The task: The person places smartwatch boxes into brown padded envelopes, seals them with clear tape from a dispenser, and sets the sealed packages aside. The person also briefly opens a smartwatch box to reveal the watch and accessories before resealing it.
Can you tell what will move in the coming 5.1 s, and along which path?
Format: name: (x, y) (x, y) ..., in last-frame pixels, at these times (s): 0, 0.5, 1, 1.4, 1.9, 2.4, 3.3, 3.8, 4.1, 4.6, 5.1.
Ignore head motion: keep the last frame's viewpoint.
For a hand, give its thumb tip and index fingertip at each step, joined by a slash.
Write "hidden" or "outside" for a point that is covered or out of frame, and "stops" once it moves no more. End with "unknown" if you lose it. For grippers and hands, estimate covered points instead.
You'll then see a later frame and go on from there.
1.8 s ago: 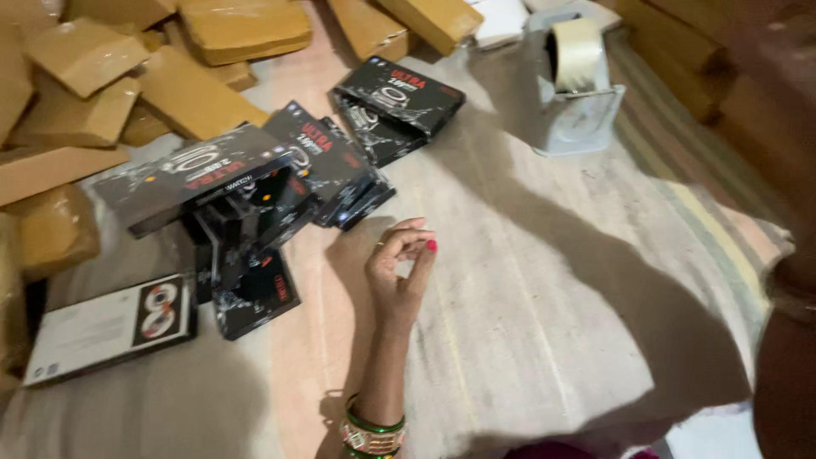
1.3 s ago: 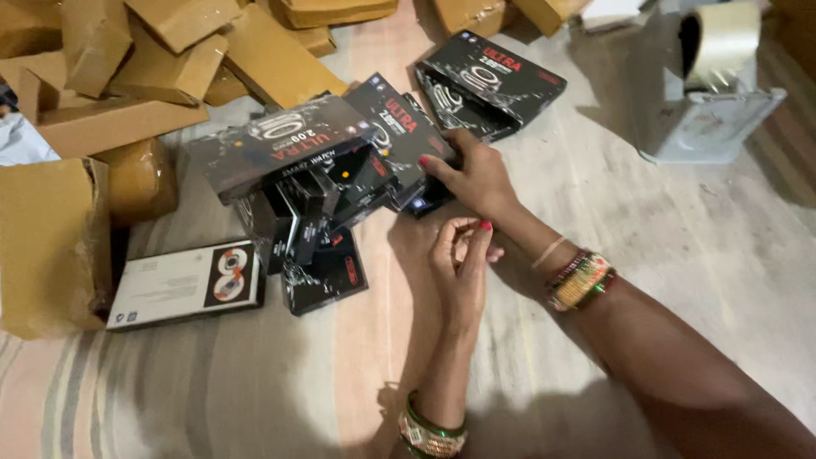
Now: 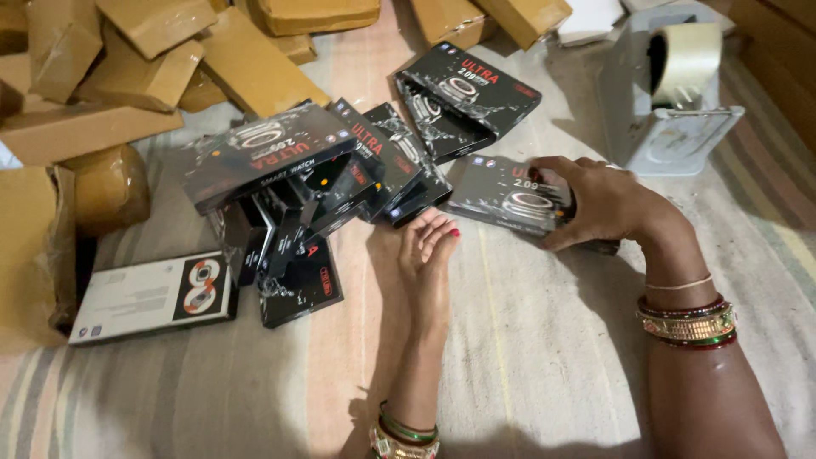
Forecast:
black smartwatch box: (525, 201) (576, 117) (626, 71) (654, 36) (775, 57) (584, 103) (723, 89) (663, 112) (642, 117) (627, 118) (640, 139)
brown cardboard mailer: (525, 15) (525, 15) (525, 15) outside (479, 199) (469, 246) (483, 270) (491, 269) (482, 265) (480, 270) (464, 270)
left hand: (453, 227)/(431, 206) (629, 161)/(550, 68) (525, 64)/(492, 46) (550, 20)/(538, 35) (394, 178)/(400, 191) (546, 259)/(512, 165) (491, 230)/(492, 209) (544, 242)/(539, 221) (554, 243)/(525, 223) (571, 266)/(518, 201) (578, 256)/(510, 189)
right hand: (544, 253)/(535, 168) (629, 123)/(586, 129) (675, 82)/(598, 87) (731, 60)/(606, 57) outside/(722, 35) (598, 137)/(597, 82) (763, 71)/(733, 66) (674, 95)/(689, 75) (655, 107)/(677, 78) (628, 119)/(668, 73) (630, 171)/(695, 105)

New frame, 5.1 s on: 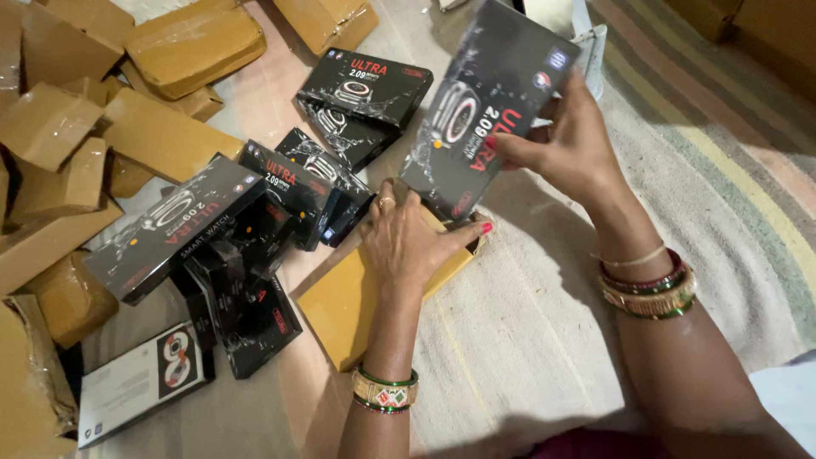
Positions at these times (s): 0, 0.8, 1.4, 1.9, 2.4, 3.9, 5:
black smartwatch box: (487, 112) (508, 149) (495, 162) (463, 193) (445, 223) (485, 196) hidden
brown cardboard mailer: (380, 280) (380, 290) (381, 285) (381, 285) (381, 283) (420, 272) (419, 270)
left hand: (487, 232)/(412, 186) (490, 245)/(417, 187) (485, 244)/(417, 187) (460, 298)/(382, 196) (446, 302)/(378, 208) (509, 220)/(460, 174) (505, 225)/(435, 154)
right hand: (497, 142)/(536, 59) (515, 173)/(544, 116) (498, 182)/(527, 129) (517, 172)/(516, 164) (473, 241)/(460, 227) (508, 191)/(497, 186) (484, 194)/(485, 190)

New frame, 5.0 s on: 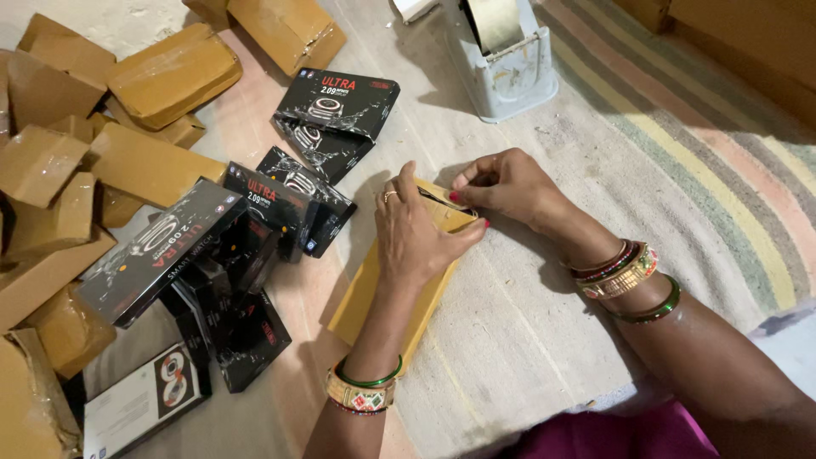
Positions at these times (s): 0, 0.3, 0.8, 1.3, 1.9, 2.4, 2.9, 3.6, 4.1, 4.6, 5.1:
brown cardboard mailer: (403, 274) (403, 273) (406, 268) (405, 271) (402, 277) (400, 275) (399, 276) (395, 281) (405, 249) (409, 257) (412, 266)
piece of clear tape: hidden hidden hidden hidden hidden hidden (516, 64) (495, 91) (360, 125) (393, 182) (400, 179)
left hand: (480, 225)/(409, 163) (477, 227)/(419, 184) (481, 227)/(415, 180) (479, 228)/(430, 186) (476, 224)/(429, 194) (477, 224)/(433, 197) (477, 222)/(433, 195) (410, 216)/(395, 182) (391, 181)/(377, 164) (401, 192)/(386, 177) (397, 192)/(382, 181)
right hand: (458, 197)/(460, 192) (451, 199)/(460, 194) (437, 197)/(446, 196) (464, 208)/(454, 202) (485, 126)/(489, 112) (507, 33)/(517, 39) (531, 63)/(528, 73) (509, 78)/(508, 78) (370, 125)/(373, 126) (401, 174)/(400, 163) (398, 141)/(409, 107)

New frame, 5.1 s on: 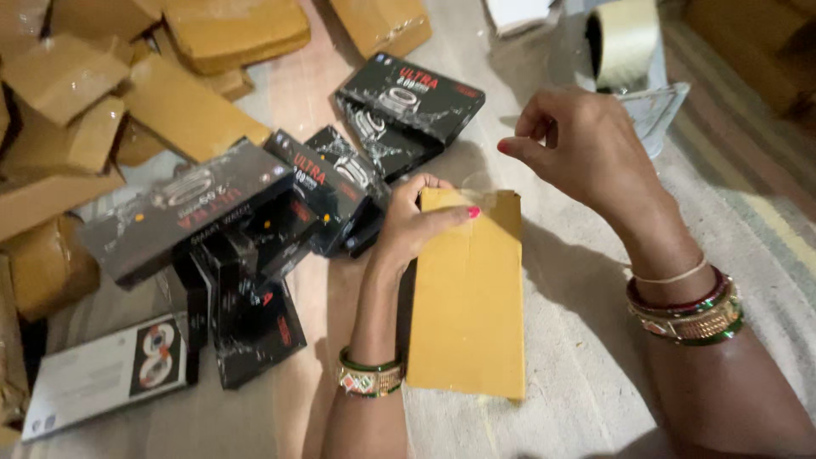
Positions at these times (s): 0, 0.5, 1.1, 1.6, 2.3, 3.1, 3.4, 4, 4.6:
brown cardboard mailer: (467, 293) (472, 291) (472, 291) (483, 258) (476, 255) (474, 254) (476, 252) (462, 203) (465, 232)
left hand: (470, 210)/(454, 194) (461, 200)/(450, 169) (460, 200)/(446, 170) (493, 261)/(439, 174) (410, 230)/(416, 187) (378, 178)/(406, 195) (379, 181)/(408, 195) (335, 207)/(347, 191) (328, 199)/(369, 189)
right hand: (500, 158)/(521, 124) (489, 186)/(497, 178) (474, 193)/(478, 195) (524, 153)/(525, 158) (503, 116)/(511, 128) (405, 234)/(426, 166) (412, 215)/(435, 153) (562, 80)/(521, 101) (501, 133)/(482, 114)

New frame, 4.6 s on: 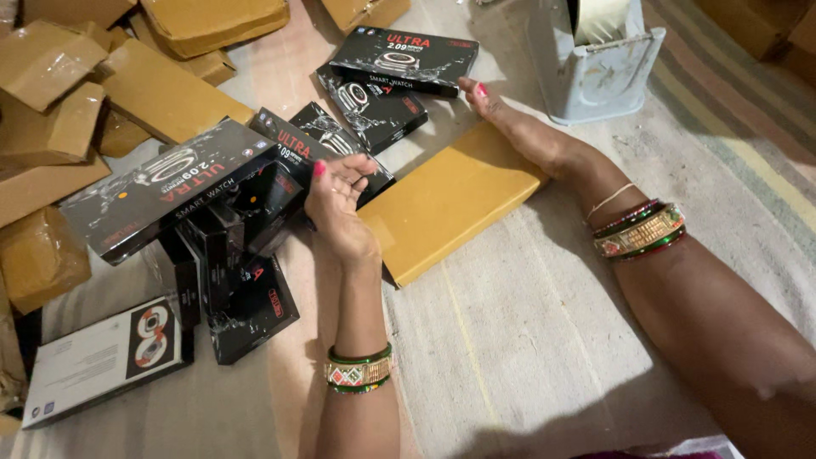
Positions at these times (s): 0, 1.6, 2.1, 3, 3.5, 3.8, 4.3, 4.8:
black smartwatch box lid: (338, 143) (338, 143) (338, 143) (341, 154) (452, 166) (451, 187) (444, 185) (434, 173)
left hand: (315, 171)/(356, 161) (344, 165)/(369, 164) (359, 160)/(375, 163) (315, 169)/(329, 169) (364, 166)/(369, 164) (406, 192)/(376, 170) (404, 191)/(407, 172) (402, 173)/(421, 164)
right hand: (482, 97)/(465, 84) outside unknown

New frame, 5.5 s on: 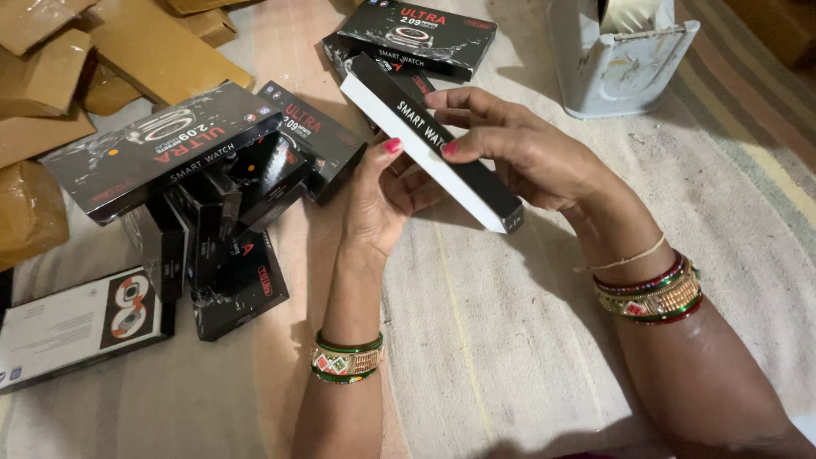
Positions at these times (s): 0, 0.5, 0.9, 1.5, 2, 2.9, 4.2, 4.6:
black smartwatch box lid: (436, 140) (484, 121) (518, 142) stops
white plastic box tray: (418, 156) (402, 170) (414, 161) (343, 162) (339, 165) (419, 187) (484, 213) (473, 206)
smartwatch body: hidden (361, 112) (450, 147) (428, 140) (506, 86) (514, 118) (433, 113) (424, 136)
orange watch straps: hidden (426, 192) (452, 206) (448, 229) (448, 229) (448, 229) (448, 229) hidden
white charging cable: hidden (388, 182) (474, 231) (473, 243) (473, 243) hidden hidden hidden
left hand: (391, 145)/(412, 129) (361, 137)/(397, 123) (425, 152)/(377, 114) (297, 165)/(316, 102) (279, 155)/(304, 101) (354, 132)/(421, 115) (436, 178)/(450, 184) (423, 176)/(440, 176)
right hand: (452, 152)/(428, 109) (475, 153)/(484, 93) (483, 125)/(495, 78) (446, 176)/(420, 133) (519, 54)/(483, 66) (505, 76)/(472, 87) (445, 110)/(437, 78) (452, 113)/(456, 93)

